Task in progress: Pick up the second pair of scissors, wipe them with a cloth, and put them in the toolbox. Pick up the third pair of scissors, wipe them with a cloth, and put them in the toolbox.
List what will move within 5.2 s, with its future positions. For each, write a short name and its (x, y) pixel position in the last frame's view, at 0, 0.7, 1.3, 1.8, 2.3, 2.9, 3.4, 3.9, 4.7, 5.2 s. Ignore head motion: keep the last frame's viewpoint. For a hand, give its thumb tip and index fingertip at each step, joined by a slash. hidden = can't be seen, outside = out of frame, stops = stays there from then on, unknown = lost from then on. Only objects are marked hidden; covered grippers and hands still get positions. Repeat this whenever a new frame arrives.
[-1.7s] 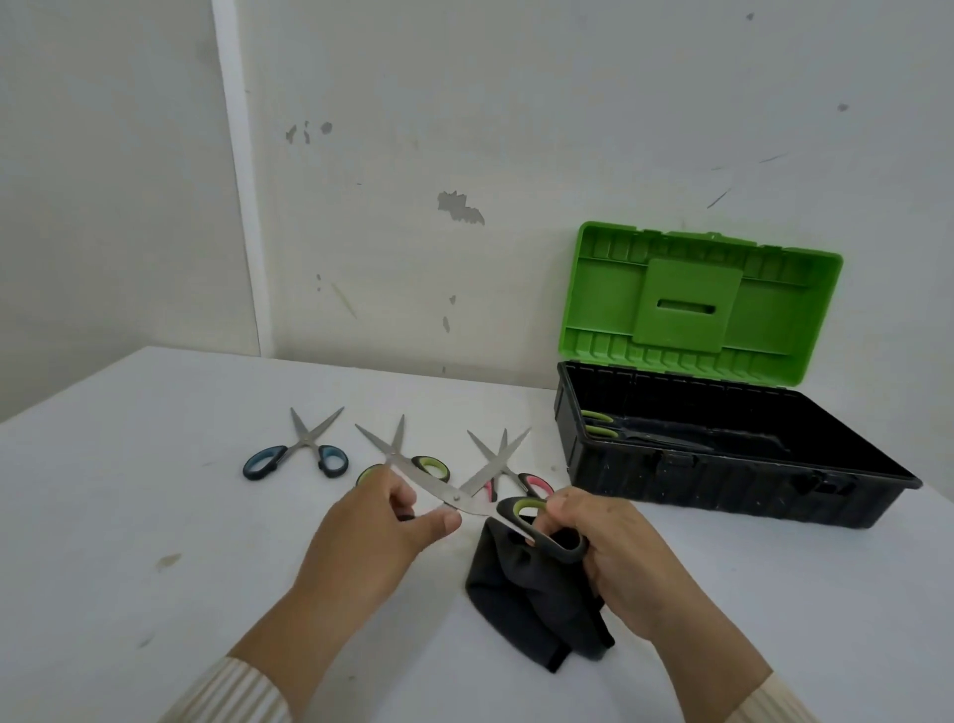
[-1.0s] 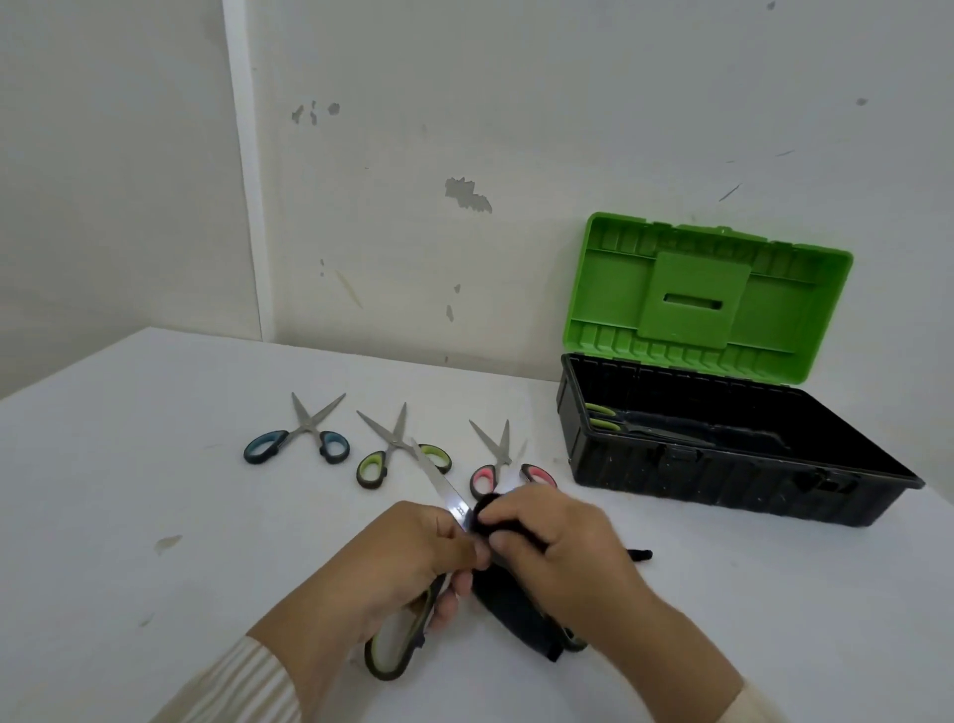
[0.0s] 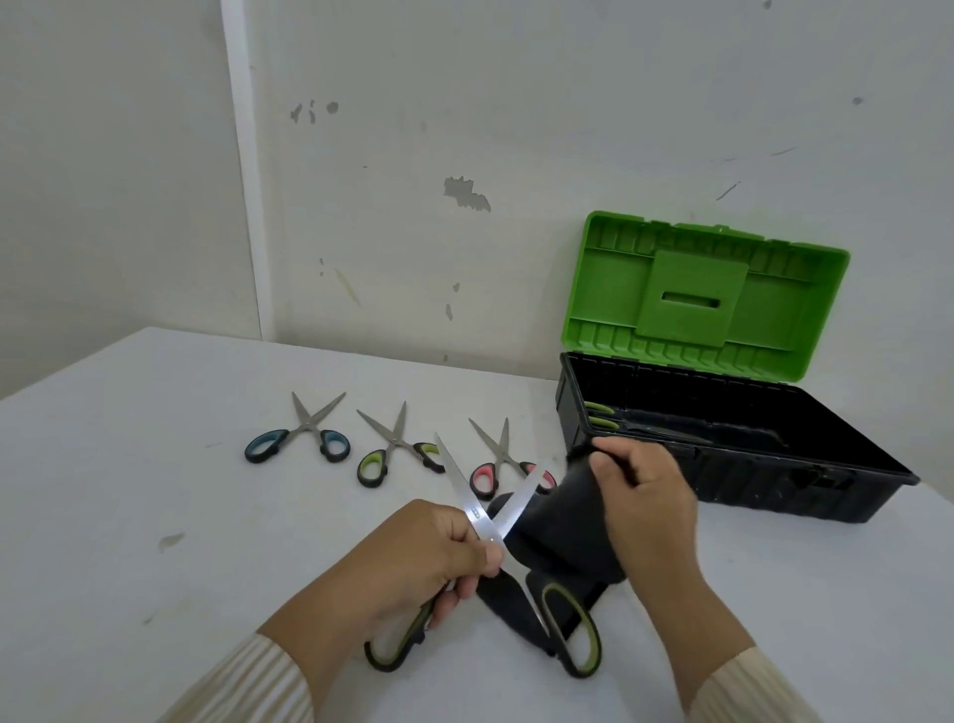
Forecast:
large black and green scissors: (493, 543) (486, 541) (495, 485) (450, 494) (489, 524) (458, 459) (511, 478) (597, 516) (625, 456) (638, 429)
black and purple cloth: (555, 544) (547, 541) (527, 576) (543, 561) (545, 562) (542, 574) stops
left hand: (499, 552)/(482, 578) (490, 547)/(475, 577) (384, 424)/(440, 470) (451, 488)/(468, 517) (491, 511)/(489, 551) (455, 453)/(478, 464) (467, 514)/(490, 495) (523, 486)/(556, 504) (488, 495)/(478, 480) (480, 449)/(472, 456)
right hand: (595, 453)/(585, 440) (585, 480)/(558, 473) (521, 513)/(523, 536) (576, 509)/(555, 476) (559, 463)/(539, 448) (462, 506)/(449, 515) (521, 493)/(507, 511) (623, 518)/(600, 516) (654, 433)/(662, 440) (536, 486)/(535, 473)

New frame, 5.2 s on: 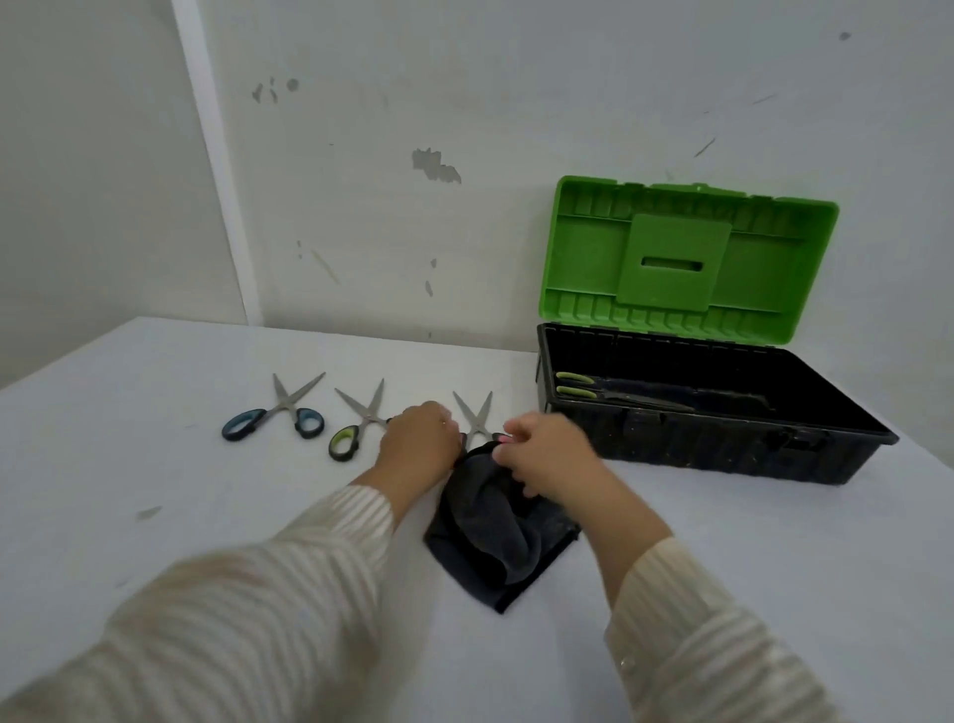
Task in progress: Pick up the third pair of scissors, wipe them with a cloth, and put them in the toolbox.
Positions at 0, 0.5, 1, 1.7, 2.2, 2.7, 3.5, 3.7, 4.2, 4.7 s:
black and pink scissors: (477, 428) (445, 398) (395, 447) (415, 474) (418, 473) (424, 481) (417, 468) (414, 465) (381, 445) (435, 474)
black and purple cloth: (496, 525) (491, 525) (478, 543) (471, 535) (466, 536) (471, 536) stops
left hand: (449, 422)/(444, 428) (431, 418)/(441, 418) (392, 453)/(411, 480) (419, 490)/(398, 513) (427, 486)/(406, 512) (428, 487)/(401, 515) (407, 469)/(407, 497) (401, 462)/(412, 476) (383, 441)/(394, 450) (421, 469)/(437, 478)
right hand: (495, 455)/(498, 443) (511, 451)/(499, 444) (444, 466)/(442, 471) (433, 465)/(425, 459) (440, 457)/(427, 451) (452, 460)/(439, 451) (470, 452)/(461, 460) (437, 476)/(441, 502) (433, 479)/(440, 506) (448, 451)/(433, 443)

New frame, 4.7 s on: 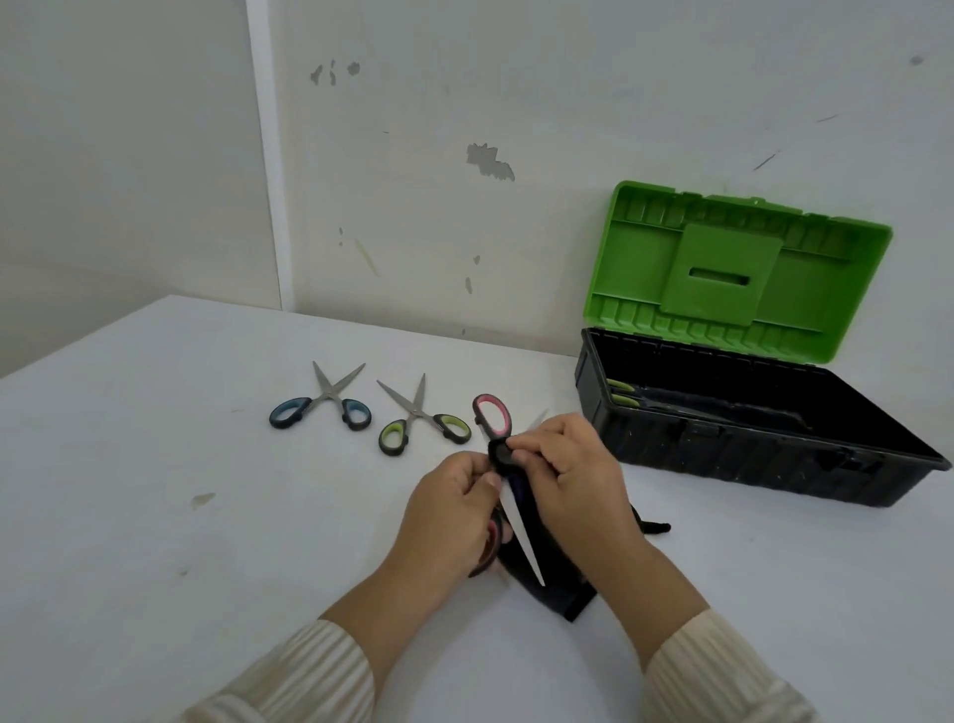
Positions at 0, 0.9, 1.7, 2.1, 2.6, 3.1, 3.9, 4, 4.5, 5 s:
black and pink scissors: (502, 474) (509, 480) (508, 450) (480, 450) (485, 475) (485, 462) (493, 471) (492, 468) (462, 446) (497, 477)
black and purple cloth: (549, 540) (561, 512) (557, 530) (552, 532) (546, 541) (539, 541) (560, 531) (552, 544) stops
left hand: (489, 469)/(506, 479) (500, 475)/(512, 479) (467, 475)/(504, 450) (480, 462)/(474, 471) (493, 486)/(479, 515) (496, 474)/(486, 510) (488, 470)/(486, 493) (485, 468)/(486, 489) (471, 449)/(483, 460) (488, 484)/(506, 503)
right hand: (518, 452)/(502, 443) (589, 425)/(578, 415) (585, 399)/(535, 456) (549, 453)/(537, 475) (517, 470)/(504, 459) (506, 453)/(499, 451) (562, 451)/(560, 470) (523, 493)/(531, 510) (495, 490)/(501, 506) (520, 462)/(505, 451)

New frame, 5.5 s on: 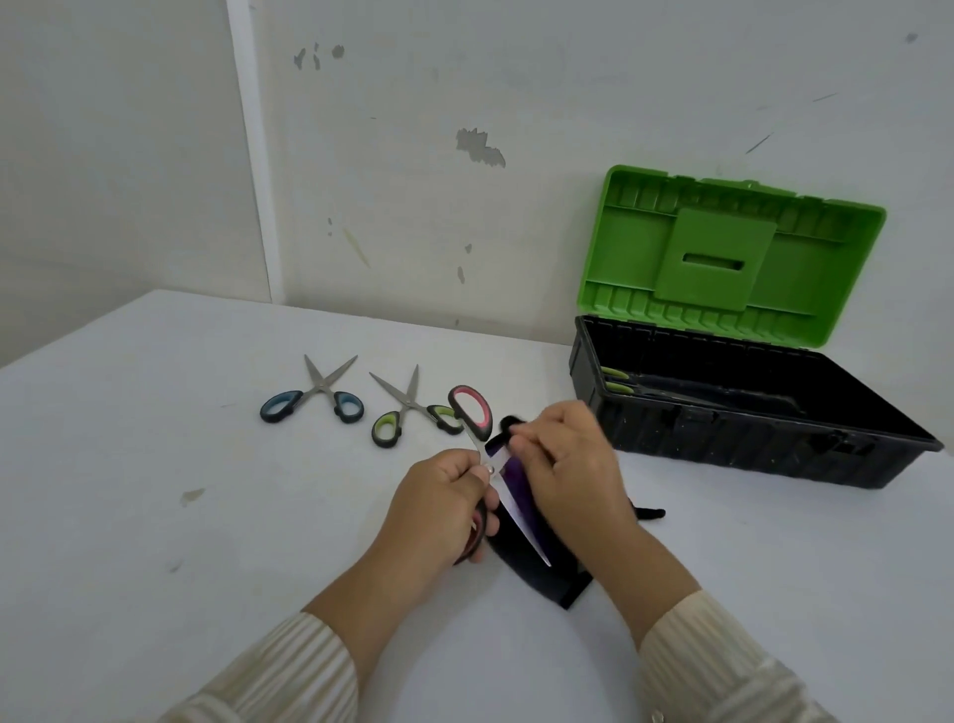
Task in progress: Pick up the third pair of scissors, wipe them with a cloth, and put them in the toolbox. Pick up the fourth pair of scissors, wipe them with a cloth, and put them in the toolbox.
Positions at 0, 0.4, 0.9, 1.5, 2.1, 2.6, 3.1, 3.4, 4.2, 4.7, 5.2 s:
black and pink scissors: (490, 470) (493, 470) (487, 467) (435, 427) (519, 413) (647, 431) (823, 339) (738, 380) (757, 405) stops
small black and green scissors: (408, 404) (408, 404) (408, 404) (408, 404) (408, 404) (408, 404) (408, 404) (408, 404) (408, 404) (408, 404) (422, 390)
left hand: (481, 469)/(499, 487) (480, 468)/(499, 487) (477, 464)/(492, 493) (435, 432)/(447, 450) (488, 464)/(494, 427) (584, 494)/(597, 438) (721, 511)/(683, 470) (711, 485)/(678, 446) (607, 415)/(628, 387) (412, 411)/(385, 399) (413, 417)/(421, 417)
right hand: (516, 437)/(511, 431) (515, 442)/(512, 438) (522, 435)/(519, 436) (447, 478)/(439, 479) (520, 455)/(508, 461) (633, 405)/(628, 412) (798, 327)/(803, 334) (755, 389)/(751, 391) (657, 401)/(640, 397) (552, 467)/(530, 465) (565, 451)/(548, 439)

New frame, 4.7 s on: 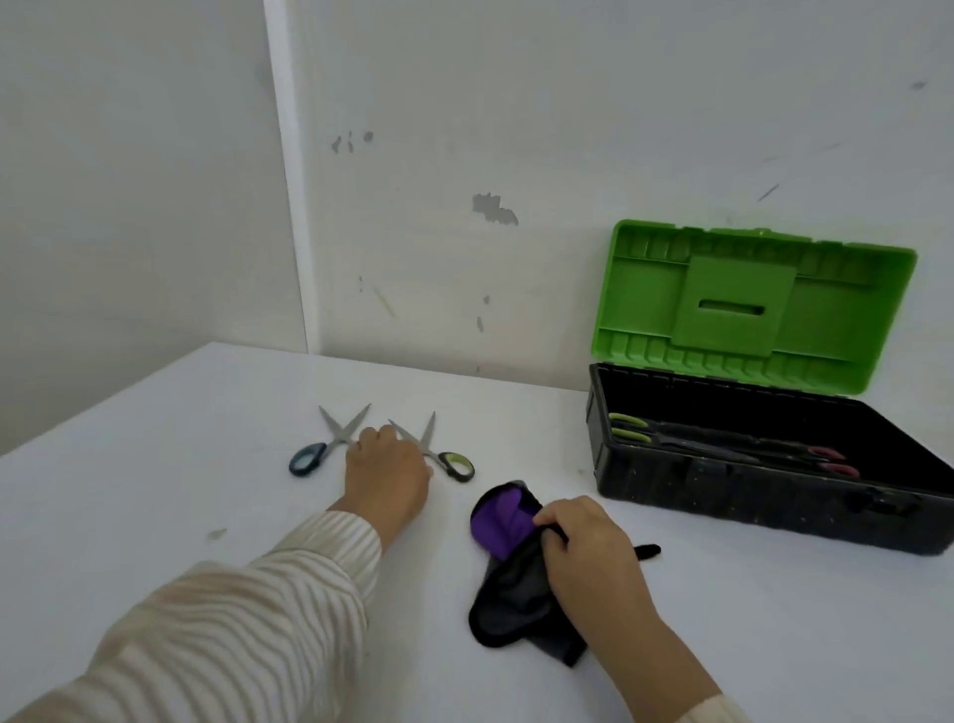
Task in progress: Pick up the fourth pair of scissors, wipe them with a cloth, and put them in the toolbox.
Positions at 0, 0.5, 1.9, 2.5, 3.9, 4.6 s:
small black and green scissors: (423, 450) (426, 442) (492, 544) (499, 556) (491, 533) (502, 542)
black and purple cloth: (529, 574) (527, 567) (520, 597) (546, 554) (529, 585) (554, 562)
left hand: (423, 460)/(400, 448) (416, 468)/(423, 469) (486, 541)/(478, 563) (491, 551)/(477, 572) (484, 547)/(493, 564) (484, 544)/(491, 569)
right hand: (553, 522)/(531, 519) (561, 507)/(539, 494) (526, 508)/(514, 501) (586, 477)/(572, 472) (502, 537)/(481, 529) (585, 477)/(573, 473)

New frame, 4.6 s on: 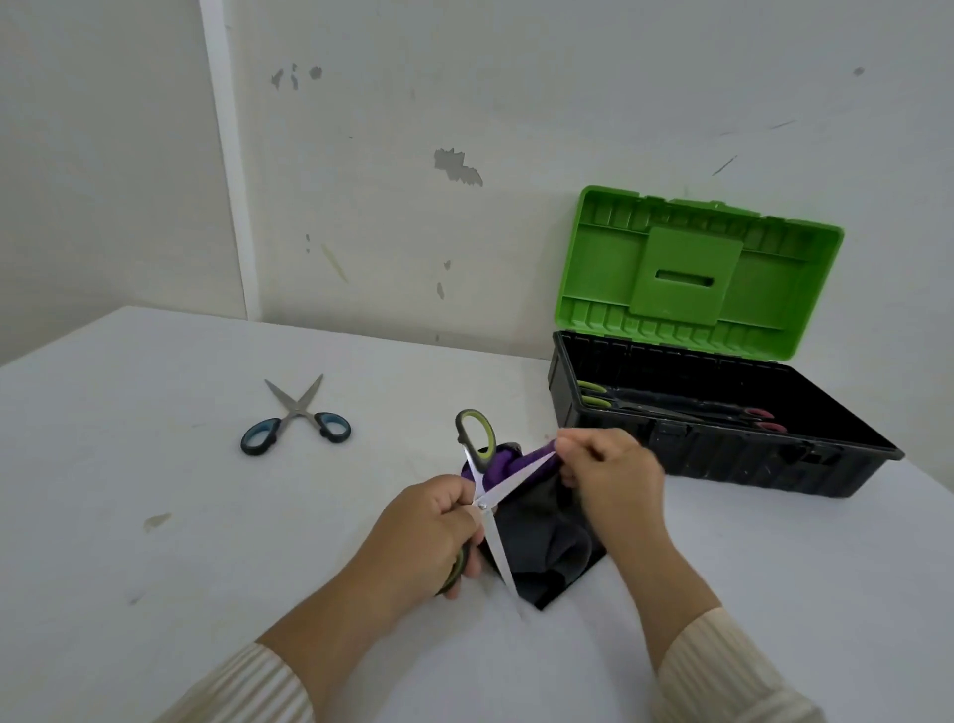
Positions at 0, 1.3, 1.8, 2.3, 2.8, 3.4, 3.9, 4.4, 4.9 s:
small black and green scissors: (483, 505) (475, 502) (481, 511) (484, 509) (451, 468) (419, 466) (473, 488) (479, 496) (484, 499)
black and purple cloth: (537, 522) (517, 539) (513, 536) (520, 527) (512, 535) (520, 535) (520, 537) (518, 539) (551, 513)
left hand: (465, 509)/(476, 533) (467, 505)/(452, 530) (479, 509)/(461, 536) (480, 514)/(460, 541) (446, 477)/(457, 492) (426, 461)/(439, 481) (462, 497)/(469, 521) (466, 503)/(474, 526) (472, 508)/(477, 534)
right hand: (562, 438)/(551, 434) (483, 469)/(470, 452) (497, 472)/(492, 479) (505, 469)/(497, 475) (477, 512)/(501, 533) (513, 496)/(509, 501) (494, 474)/(482, 483) (486, 472)/(480, 479) (589, 421)/(584, 428)

